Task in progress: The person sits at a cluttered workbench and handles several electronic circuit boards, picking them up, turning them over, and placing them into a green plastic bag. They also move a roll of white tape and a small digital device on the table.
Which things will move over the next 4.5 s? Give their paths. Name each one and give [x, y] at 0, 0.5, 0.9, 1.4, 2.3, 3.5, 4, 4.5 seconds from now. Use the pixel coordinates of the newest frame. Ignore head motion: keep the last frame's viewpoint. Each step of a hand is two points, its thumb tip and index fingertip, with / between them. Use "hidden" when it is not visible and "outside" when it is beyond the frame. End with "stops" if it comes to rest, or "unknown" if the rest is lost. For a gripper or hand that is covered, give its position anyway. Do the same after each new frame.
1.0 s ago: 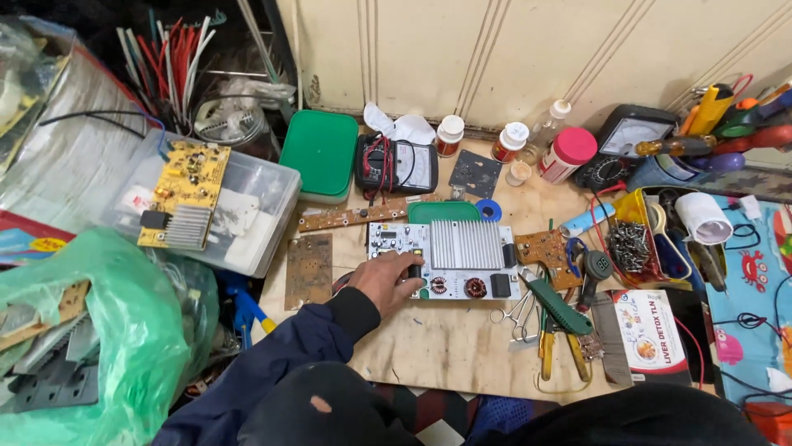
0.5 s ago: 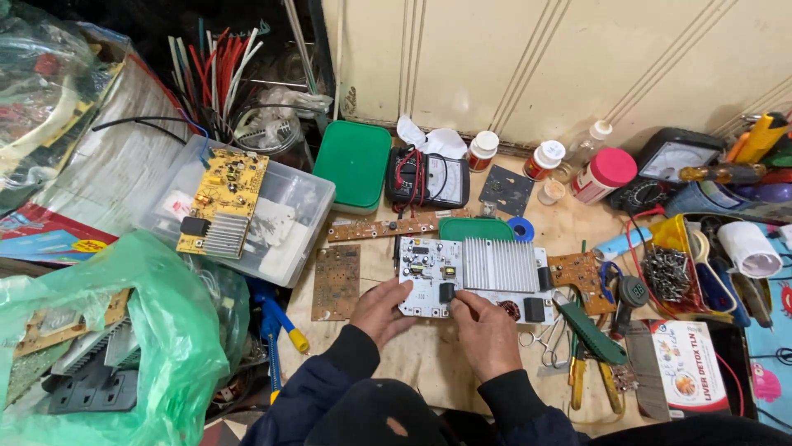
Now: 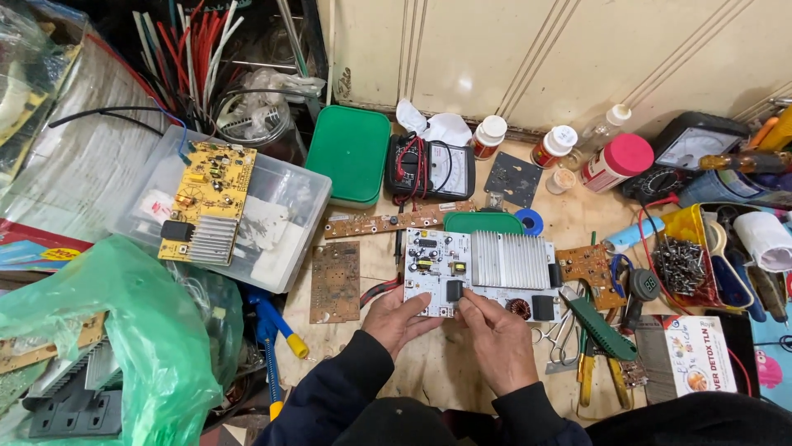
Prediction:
white and green circuit board with heatsink: [480, 275] [526, 262] [632, 287] [596, 329] [517, 332] [504, 322] [486, 318] [510, 315]
left hand: [424, 301]/[432, 291] [497, 322]/[517, 290] [581, 376]/[599, 315] [441, 374]/[477, 368] [461, 345]/[448, 319] [458, 349]/[438, 316] [437, 328]/[432, 311] [484, 276]/[475, 271]
right hand: [465, 310]/[464, 296] [537, 312]/[520, 304] [587, 338]/[559, 328] [622, 400]/[600, 365] [601, 421]/[582, 338] [573, 390]/[563, 334] [546, 384]/[524, 344] outside

